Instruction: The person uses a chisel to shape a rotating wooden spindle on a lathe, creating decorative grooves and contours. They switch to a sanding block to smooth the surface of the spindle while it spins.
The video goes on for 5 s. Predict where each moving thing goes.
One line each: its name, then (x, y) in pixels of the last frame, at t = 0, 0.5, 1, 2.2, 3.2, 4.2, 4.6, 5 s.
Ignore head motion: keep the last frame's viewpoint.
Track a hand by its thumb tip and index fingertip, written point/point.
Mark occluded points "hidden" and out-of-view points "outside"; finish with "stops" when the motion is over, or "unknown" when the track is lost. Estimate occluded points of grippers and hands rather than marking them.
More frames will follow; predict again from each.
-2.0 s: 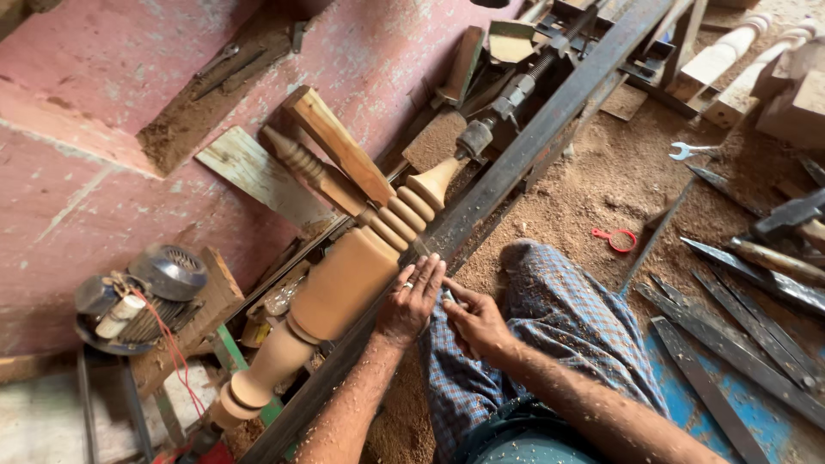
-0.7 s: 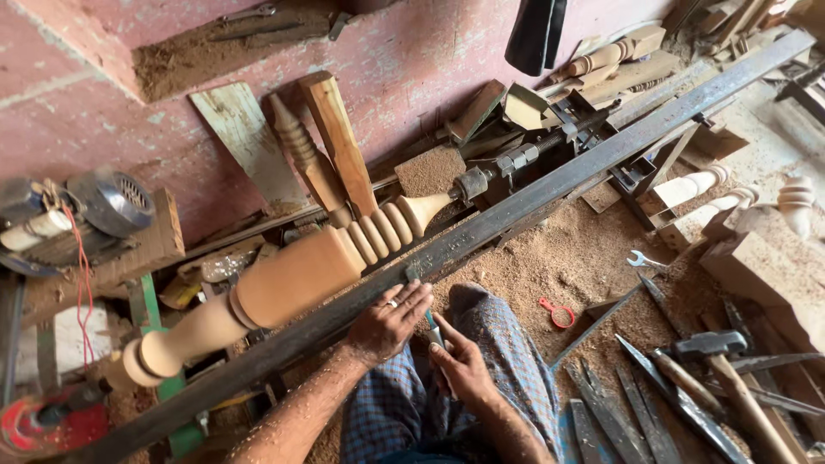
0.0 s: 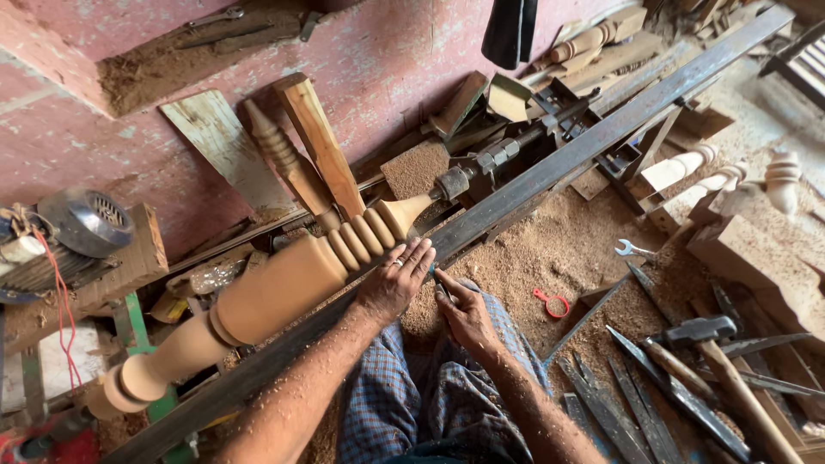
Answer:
narrow flat steel chisel: (436, 277) (435, 275) (438, 271) (444, 262) (596, 449) (593, 385) hidden hidden
wooden-handled chisel: (678, 369) (678, 369) (678, 369) (678, 369) (678, 369) (678, 369) outside (502, 349)
left hand: (418, 269)/(431, 247) (423, 266)/(430, 242) (427, 263)/(434, 238) (431, 260)/(441, 235) (421, 357)/(420, 370) (407, 360)/(394, 385) (425, 383)/(417, 402) (467, 357)/(477, 323)
right hand: (438, 294)/(436, 270) (437, 286)/(435, 265) (439, 281)/(437, 258) (441, 276)/(443, 251) outside (689, 400)/(691, 396) outside/(694, 458) (497, 366)/(497, 371)

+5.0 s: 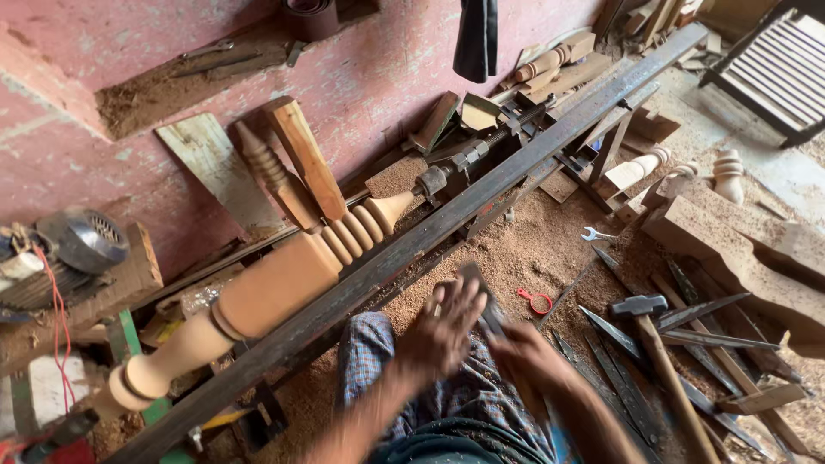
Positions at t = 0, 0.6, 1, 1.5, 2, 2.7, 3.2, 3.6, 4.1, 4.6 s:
wooden-handled chisel: (496, 322) (462, 241) (458, 237) stops
left hand: (464, 334)/(472, 301) (444, 243)/(452, 231) (437, 234)/(450, 224) (437, 235)/(452, 221) (437, 236)/(451, 222) (439, 235)/(453, 220) (435, 233)/(451, 218) (453, 240)/(453, 222) (450, 238)/(452, 221) (447, 236)/(454, 220)
right hand: (491, 346)/(491, 353) (474, 260)/(463, 242) (470, 257)/(462, 235) stops

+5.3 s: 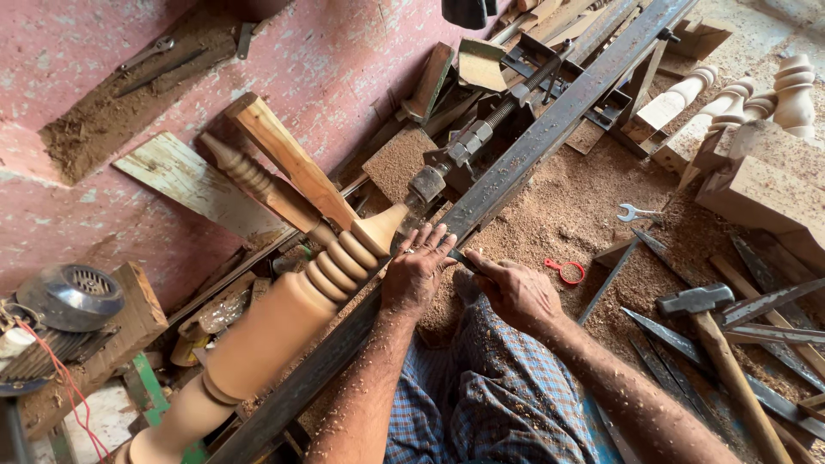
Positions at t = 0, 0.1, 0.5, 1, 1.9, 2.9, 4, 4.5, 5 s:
wooden-handled chisel: (463, 259) (463, 258) (463, 257) (462, 260) (460, 261) (461, 262) (462, 261) (635, 383) (707, 438)
left hand: (449, 261)/(456, 234) (448, 260)/(456, 234) (450, 256)/(457, 233) (454, 262)/(453, 232) (454, 264)/(444, 239) (449, 263)/(445, 239) (453, 263)/(450, 235) (471, 217)/(456, 211) (456, 201)/(444, 198)
right hand: (479, 280)/(468, 251) (479, 280)/(469, 251) (478, 280)/(469, 250) (479, 282)/(468, 252) (480, 279)/(466, 255) (474, 282)/(465, 254) (475, 285)/(468, 253) (641, 411)/(637, 384) outside/(711, 458)

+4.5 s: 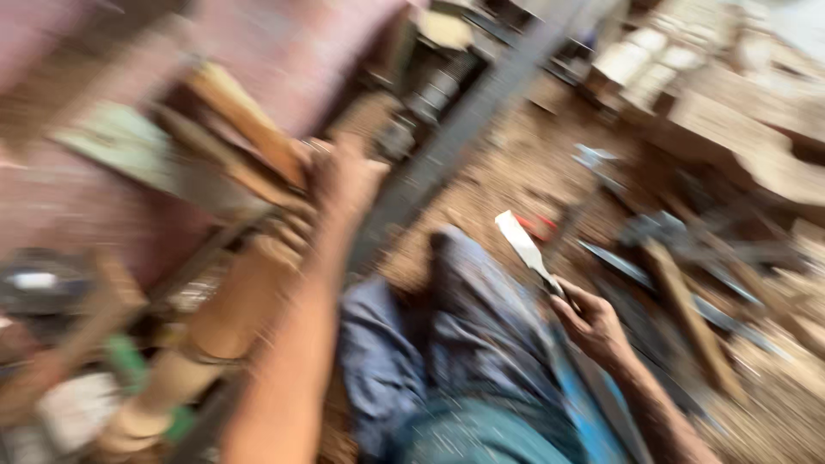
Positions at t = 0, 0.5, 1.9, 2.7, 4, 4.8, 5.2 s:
wooden-handled chisel: (547, 277) (605, 310) hidden hidden hidden hidden hidden
wide dark flat steel chisel: (544, 331) (544, 331) (419, 182) stops
left hand: (373, 141)/(357, 136) (352, 123)/(340, 122) (381, 191)/(370, 157) (375, 184)/(359, 154) (373, 189)/(356, 160) stops
right hand: (551, 300)/(549, 278) (598, 337)/(608, 325) (410, 214)/(405, 176) (409, 208)/(402, 172) (409, 210)/(400, 175) (412, 209)/(404, 176) (415, 208)/(406, 176)

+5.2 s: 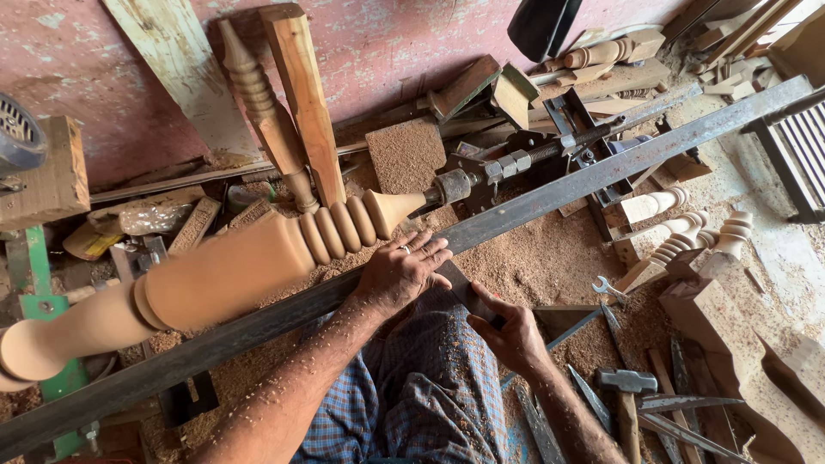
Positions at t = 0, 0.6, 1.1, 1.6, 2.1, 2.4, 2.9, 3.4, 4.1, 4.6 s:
right hand: (471, 324)/(477, 288) (471, 321)/(475, 285) (469, 318)/(475, 281) (466, 320)/(466, 284) (464, 325)/(467, 289) (462, 324)/(465, 287) (463, 323)/(467, 287) (459, 325)/(467, 287) stops

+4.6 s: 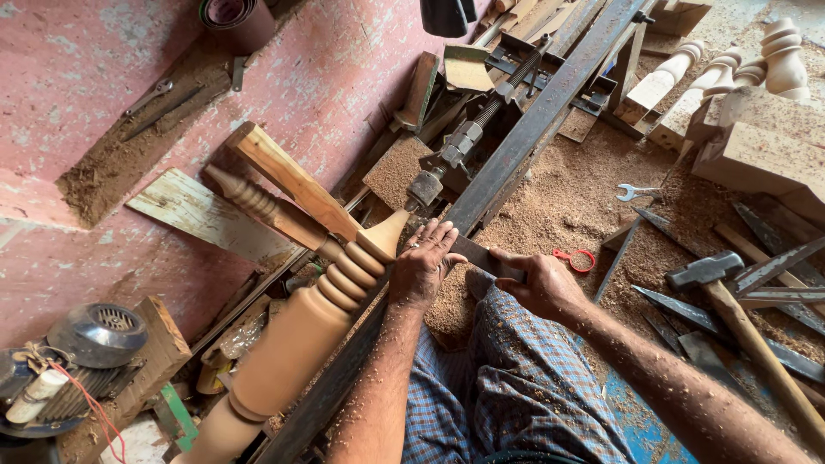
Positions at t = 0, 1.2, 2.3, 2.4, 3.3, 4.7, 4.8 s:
narrow flat steel chisel: hidden hidden hidden hidden hidden (721, 342) (698, 335)
wide dark flat steel chisel: (480, 255) (475, 263) (759, 382) (744, 381) hidden (665, 399) (665, 399)
left hand: (462, 256)/(457, 228) (467, 270)/(447, 245) (478, 379)/(478, 370) (476, 372)/(477, 361) (473, 377)/(472, 367) (498, 384)/(498, 373) (511, 383)/(509, 371)
right hand: (498, 286)/(490, 251) (507, 288)/(487, 258) (780, 430)/(763, 417) (767, 416)/(743, 404) outside/(719, 456) (743, 376)/(745, 363) (731, 392)/(726, 380)

